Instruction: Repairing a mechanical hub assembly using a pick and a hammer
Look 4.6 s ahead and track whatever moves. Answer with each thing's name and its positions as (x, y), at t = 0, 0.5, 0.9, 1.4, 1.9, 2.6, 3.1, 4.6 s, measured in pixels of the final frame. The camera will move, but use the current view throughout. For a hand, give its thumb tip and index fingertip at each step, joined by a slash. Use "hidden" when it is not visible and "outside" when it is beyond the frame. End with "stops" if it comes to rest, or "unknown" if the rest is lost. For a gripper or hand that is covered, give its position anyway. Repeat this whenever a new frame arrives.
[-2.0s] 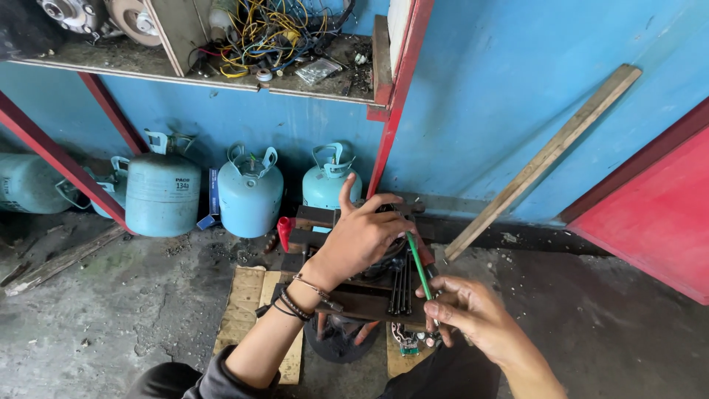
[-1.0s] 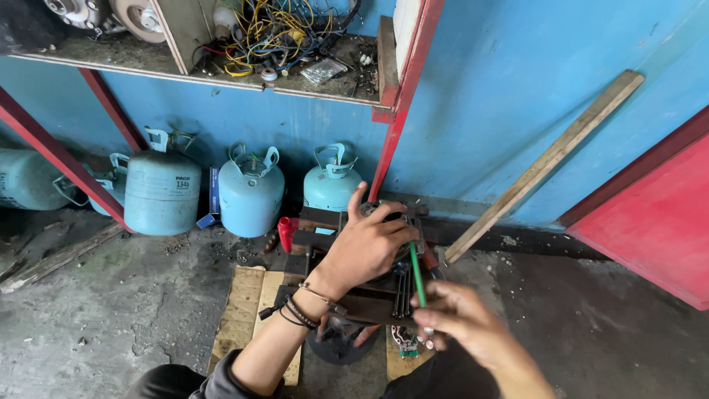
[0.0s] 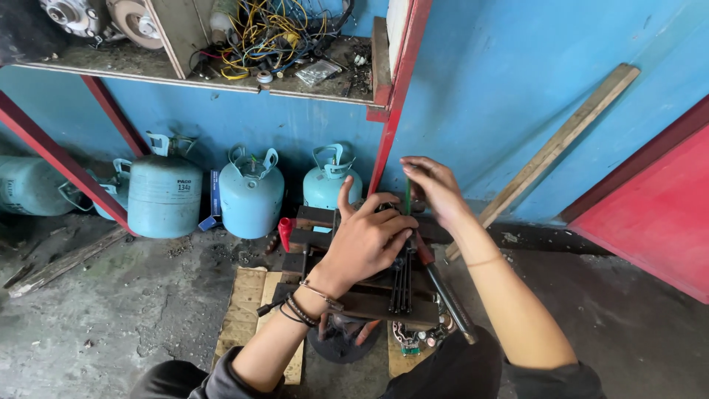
green-handled metal tool: (407, 197) (440, 253) (423, 270) (447, 240) (415, 196) (431, 268) (412, 272) (423, 208)
left hand: (410, 228)/(413, 224) (397, 237)/(413, 224) (396, 239)/(411, 228) (404, 238)/(409, 227) (404, 228)/(412, 213) (399, 237)/(414, 226) (396, 239)/(410, 228) (406, 232)/(415, 220)
right hand: (404, 167)/(400, 160) (465, 279)/(456, 264) (426, 306)/(415, 287) (471, 253)/(471, 242) (421, 186)/(414, 177) (444, 310)/(443, 311) (411, 310)/(408, 307) (434, 189)/(433, 183)

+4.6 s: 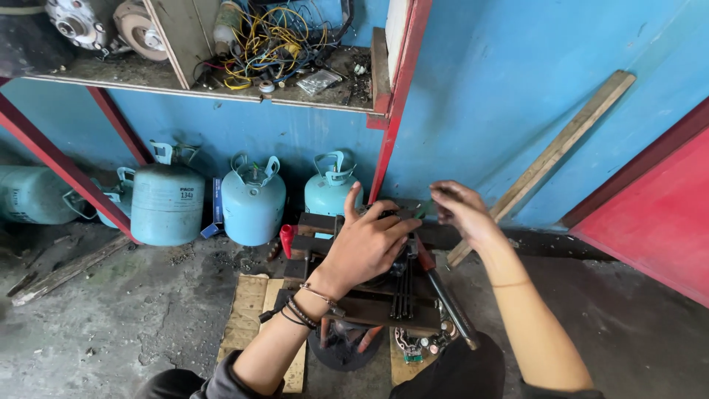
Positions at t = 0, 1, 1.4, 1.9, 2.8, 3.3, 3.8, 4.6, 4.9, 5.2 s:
green-handled metal tool: (421, 211) (442, 258) (421, 275) (406, 278) (407, 203) (417, 195) (439, 256) (444, 255) (432, 209) (411, 202)
left hand: (405, 234)/(413, 222) (398, 237)/(411, 226) (396, 240)/(412, 232) (392, 241)/(409, 232) (407, 233)/(411, 228) (408, 232)/(416, 219) (396, 239)/(412, 226) (401, 238)/(410, 229) (405, 233)/(414, 221) (406, 231)/(412, 224)
right hand: (431, 192)/(431, 186) (474, 288)/(469, 291) (428, 317)/(417, 311) (398, 317)/(395, 316) (404, 176)/(404, 177) (421, 169)/(421, 172) (462, 282)/(468, 281) (471, 277)/(469, 262) (443, 206)/(435, 194) (414, 193)/(407, 181)

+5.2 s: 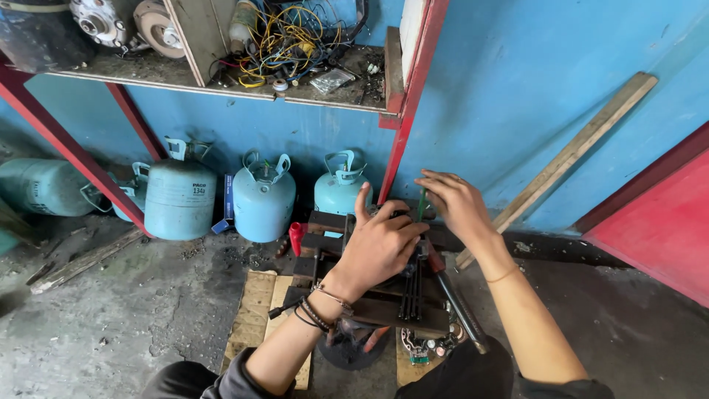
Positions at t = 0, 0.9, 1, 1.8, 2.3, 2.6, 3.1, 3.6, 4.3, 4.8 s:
green-handled metal tool: (421, 204) (450, 261) (443, 268) (430, 277) (452, 221) (424, 203) (408, 201) (409, 197) (443, 262) (429, 275)
left hand: (416, 233)/(422, 226) (404, 237)/(424, 224) (402, 237)/(421, 228) (405, 242)/(420, 230) (416, 233)/(421, 224) (413, 233)/(421, 224) (413, 232)/(417, 227) (416, 231)/(422, 226) (406, 236)/(421, 225) (404, 240)/(418, 228)
right hand: (424, 194)/(418, 183) (472, 298)/(474, 281) (458, 311)/(465, 291) (431, 326)/(432, 298) (471, 221)/(467, 211) (433, 189)/(422, 180) (402, 182)/(392, 174) (398, 174)/(391, 166) (459, 308)/(458, 307) (431, 319)/(432, 317)

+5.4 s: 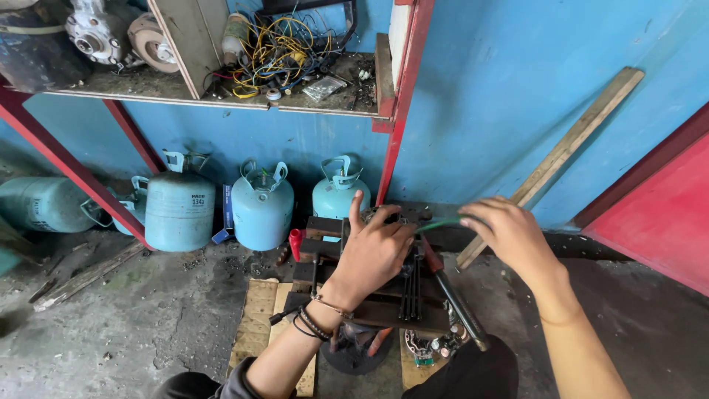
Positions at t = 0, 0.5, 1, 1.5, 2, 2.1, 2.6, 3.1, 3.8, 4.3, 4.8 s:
green-handled metal tool: (443, 223) (411, 199) (448, 221) (438, 263) (447, 261) (454, 241) (410, 202) (425, 199) (443, 261) (432, 275) (421, 280)
left hand: (409, 236)/(411, 227) (410, 232)/(417, 222) (409, 231)/(415, 219) (402, 241)/(416, 230) (404, 242)/(414, 230) (408, 235)/(412, 230) (409, 234)/(414, 227) (414, 233)/(420, 227) (405, 240)/(425, 217) (400, 241)/(416, 234) (400, 251)/(417, 237)
right hand: (465, 224)/(461, 208) (417, 188)/(407, 180) (470, 225)/(468, 213) (457, 302)/(456, 284) (473, 287)/(468, 269) (476, 255)/(476, 243) (413, 189)/(407, 183) (431, 183)/(427, 176) (465, 301)/(458, 289) (442, 325)/(441, 302) (416, 334)/(418, 318)

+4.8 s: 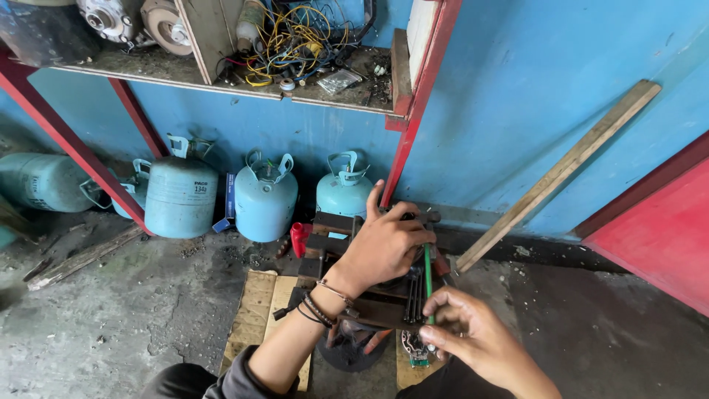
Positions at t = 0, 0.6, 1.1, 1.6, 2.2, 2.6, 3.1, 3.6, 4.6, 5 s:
green-handled metal tool: (429, 280) (454, 223) (426, 204) (418, 201) (455, 213) (453, 269) (436, 280) (452, 225) (463, 247) (448, 275)
left hand: (410, 250)/(428, 238) (419, 235)/(428, 224) (419, 238)/(430, 228) (419, 241)/(426, 232) (419, 231)/(428, 216) (420, 239)/(429, 230) (411, 243)/(428, 232) (423, 236)/(421, 230) (420, 238)/(438, 212) (418, 245)/(431, 234)
right hand: (422, 335)/(424, 319) (478, 222)/(468, 210) (432, 192)/(423, 182) (414, 186)/(408, 176) (472, 217)/(469, 206) (467, 312)/(471, 320) (438, 323)/(443, 329) (474, 223)/(471, 212) (486, 267)/(490, 259) (455, 320)/(471, 332)

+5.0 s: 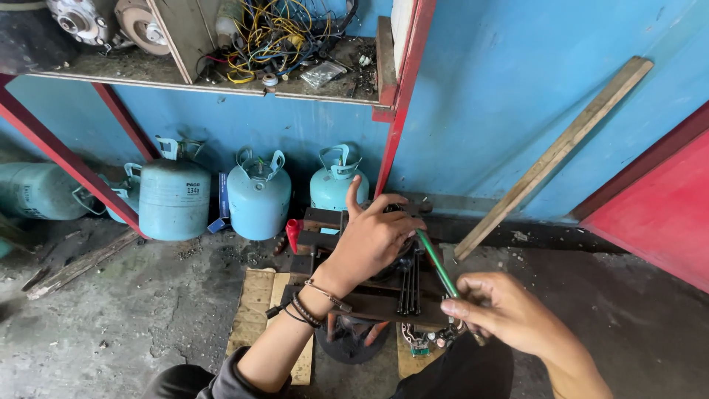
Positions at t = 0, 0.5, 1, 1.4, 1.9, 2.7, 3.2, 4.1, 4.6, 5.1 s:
green-handled metal tool: (438, 265) (427, 269) (434, 268) (441, 213) (404, 192) (447, 254) (424, 274) (421, 199) (404, 192) (453, 235)
left hand: (407, 237)/(420, 225) (397, 238)/(416, 223) (402, 236)/(414, 224) (410, 229)/(412, 219) (411, 225)/(417, 218) (402, 236)/(415, 222) (397, 238)/(413, 227) (413, 229)/(418, 222) (415, 230)/(419, 224) (403, 229)/(421, 208)
right hand: (446, 310)/(462, 321) (430, 311)/(439, 324) (447, 310)/(452, 320) (459, 211)/(455, 202) (401, 176)/(391, 167) (473, 289)/(468, 273) (434, 326)/(431, 280) (426, 186)/(416, 179) (393, 173)/(384, 165) (477, 259)/(475, 250)

